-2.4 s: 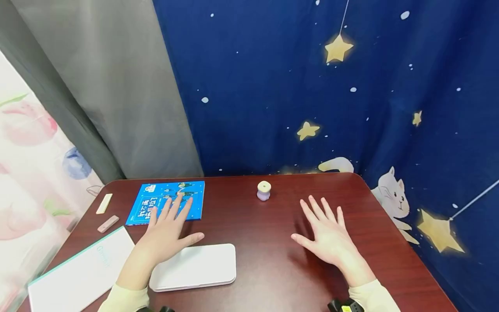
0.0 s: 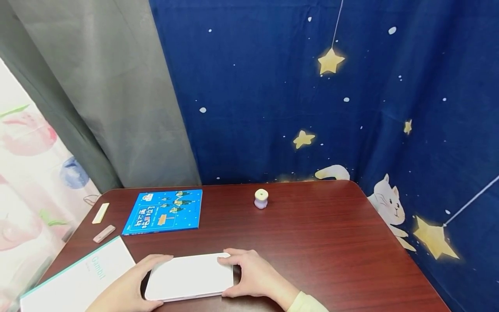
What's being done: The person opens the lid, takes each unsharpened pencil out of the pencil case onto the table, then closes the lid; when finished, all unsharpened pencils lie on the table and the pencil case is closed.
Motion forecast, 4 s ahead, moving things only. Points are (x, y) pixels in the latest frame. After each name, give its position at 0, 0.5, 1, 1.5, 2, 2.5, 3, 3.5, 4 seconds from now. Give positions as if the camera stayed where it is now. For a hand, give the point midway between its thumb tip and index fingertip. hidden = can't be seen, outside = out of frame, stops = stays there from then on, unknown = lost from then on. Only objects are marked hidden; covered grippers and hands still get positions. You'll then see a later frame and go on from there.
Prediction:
white pencil case lid: (190, 275) (190, 275) (189, 273) (190, 258) (192, 245) (196, 238) stops
left hand: (166, 279) (165, 278) (164, 278) (159, 271) (154, 265) stops
right hand: (213, 277) (214, 278) (214, 277) (217, 258) (221, 243) (227, 239) (212, 253) (208, 266) (209, 265)

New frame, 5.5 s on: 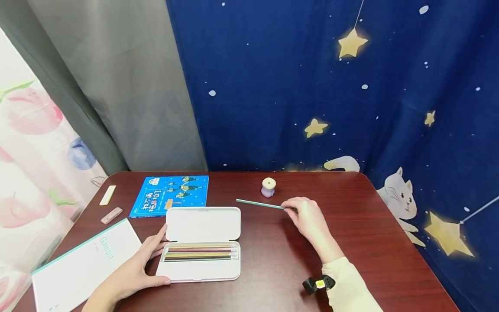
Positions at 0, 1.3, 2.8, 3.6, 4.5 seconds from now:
green pencil: (265, 205) (277, 207) stops
right hand: (279, 209) (287, 207) (273, 196) (233, 232) (221, 252)

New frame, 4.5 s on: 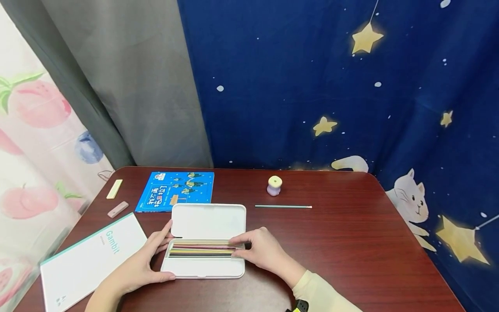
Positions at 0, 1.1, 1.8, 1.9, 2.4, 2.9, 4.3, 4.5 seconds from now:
yellow pencil: (204, 253) (205, 249) (205, 246) (207, 246) (233, 234) (267, 217) (284, 214) (284, 215)
right hand: (225, 250) (222, 252) (223, 249) (225, 247) (252, 233) (283, 217) (299, 216) (299, 216)

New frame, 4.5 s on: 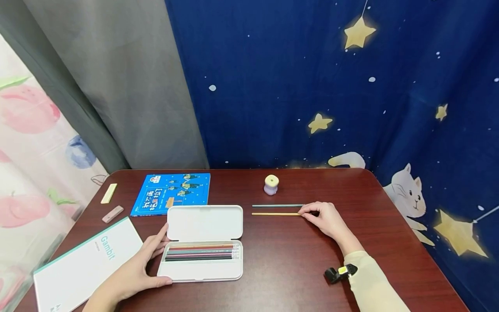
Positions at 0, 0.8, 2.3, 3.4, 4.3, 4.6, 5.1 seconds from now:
yellow pencil: (281, 214) (281, 213) (270, 223) stops
black pencil: (201, 258) (201, 258) (201, 258) (201, 258) (201, 252) (201, 255) (212, 244)
right hand: (297, 215) (296, 213) (257, 216) (220, 254) (219, 254) (218, 254) (233, 241)

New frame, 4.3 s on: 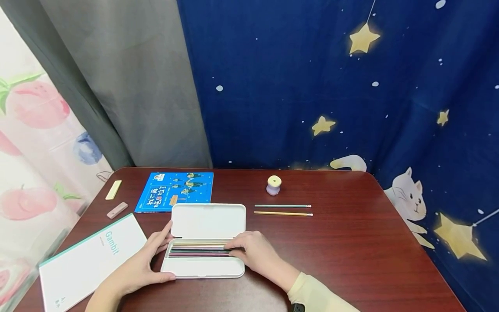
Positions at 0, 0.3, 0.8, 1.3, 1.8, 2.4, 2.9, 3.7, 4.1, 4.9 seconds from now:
black pencil: (204, 250) (204, 252) (215, 241) (262, 218) (280, 214) (283, 221) stops
right hand: (221, 252) (221, 251) (236, 239) (279, 220) (295, 215) (296, 221) (296, 222) (297, 214) (287, 209) (231, 239)

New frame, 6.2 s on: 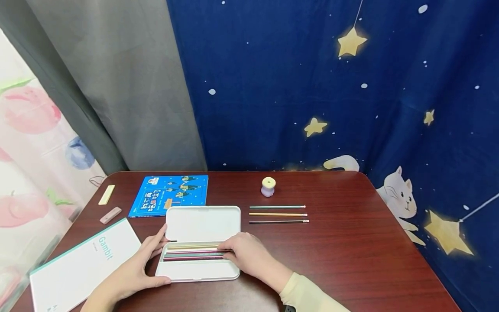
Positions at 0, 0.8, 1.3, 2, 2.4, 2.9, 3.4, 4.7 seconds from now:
light blue pencil: (199, 255) (199, 251) (236, 232) (274, 223) (278, 227) stops
right hand: (216, 253) (217, 248) (251, 231) (289, 224) (292, 228) (292, 229) (292, 229) (218, 252)

